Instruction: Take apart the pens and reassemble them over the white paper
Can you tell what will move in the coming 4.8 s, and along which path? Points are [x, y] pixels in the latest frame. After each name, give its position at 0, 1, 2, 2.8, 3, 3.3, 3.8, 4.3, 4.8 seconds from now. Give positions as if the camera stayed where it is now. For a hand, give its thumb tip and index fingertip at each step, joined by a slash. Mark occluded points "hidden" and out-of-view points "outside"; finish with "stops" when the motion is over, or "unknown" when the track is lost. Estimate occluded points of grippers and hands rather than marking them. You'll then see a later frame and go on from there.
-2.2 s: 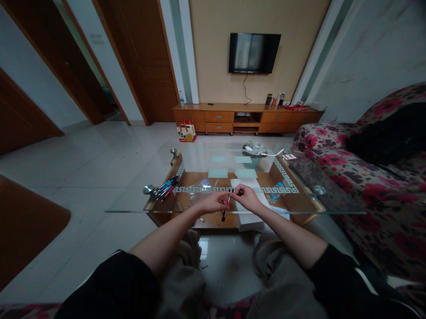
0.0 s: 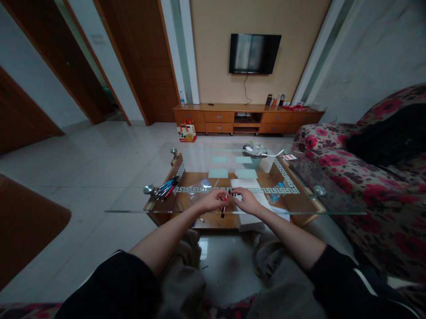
right hand: [234, 199]/[229, 195] [237, 188]/[236, 182] [238, 186]/[236, 184] [237, 186]/[235, 184] [237, 187]/[235, 185] [236, 189]/[234, 187] [233, 191]/[232, 191] stops

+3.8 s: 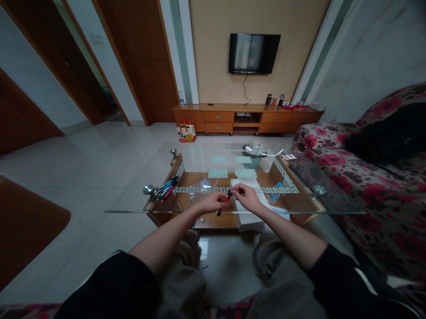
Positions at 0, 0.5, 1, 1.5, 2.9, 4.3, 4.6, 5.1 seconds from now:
red and black pen: [222, 206] [222, 205] [221, 201] [223, 196] [224, 199] [219, 193] stops
left hand: [228, 206]/[227, 206] [228, 206]/[226, 207] [226, 205]/[226, 206] [227, 200]/[229, 203] [230, 201]/[228, 203] [222, 196]/[218, 200] stops
right hand: [233, 191]/[231, 191] [233, 191]/[232, 193] [232, 193]/[232, 194] [233, 191]/[235, 196] [230, 199]/[233, 200] [239, 198]/[239, 194] [235, 201]/[232, 194] [228, 205]/[224, 194]

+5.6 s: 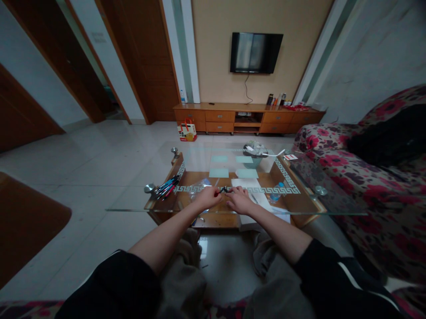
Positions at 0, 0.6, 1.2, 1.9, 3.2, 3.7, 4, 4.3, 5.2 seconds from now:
right hand: [228, 202]/[225, 196] [233, 194]/[230, 194] [236, 194]/[231, 188] [234, 193]/[234, 191] stops

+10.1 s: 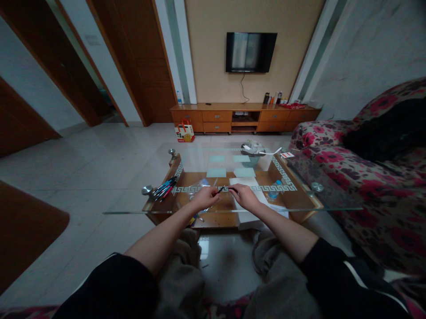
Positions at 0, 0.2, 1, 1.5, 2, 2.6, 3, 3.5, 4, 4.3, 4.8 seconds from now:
right hand: [231, 191]/[227, 189] [230, 192]/[228, 193] [229, 191]/[230, 195] [228, 192]/[231, 197] [228, 191]/[234, 198] [229, 190]/[235, 197] [229, 189]/[235, 197] [228, 190]/[235, 197] [229, 190]/[232, 195] stops

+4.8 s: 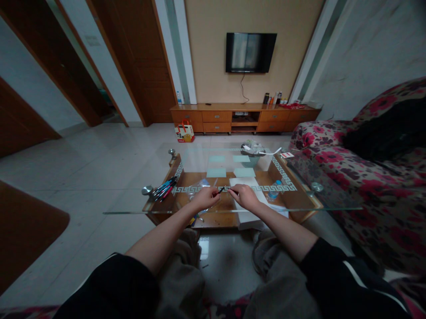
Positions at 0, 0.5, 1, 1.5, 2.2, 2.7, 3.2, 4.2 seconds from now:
left hand: [220, 196]/[218, 199] [219, 196]/[218, 199] [220, 197]/[218, 200] [220, 197]/[218, 200] [220, 197]/[219, 199] [220, 196]/[220, 197] [220, 194]/[220, 196] [222, 198]/[226, 193]
right hand: [229, 191]/[230, 193] [230, 190]/[227, 190] [232, 188]/[228, 186] [234, 187]/[233, 184] [235, 186]/[232, 183] [234, 187]/[231, 185] [234, 188]/[231, 186] [230, 195]/[226, 191]

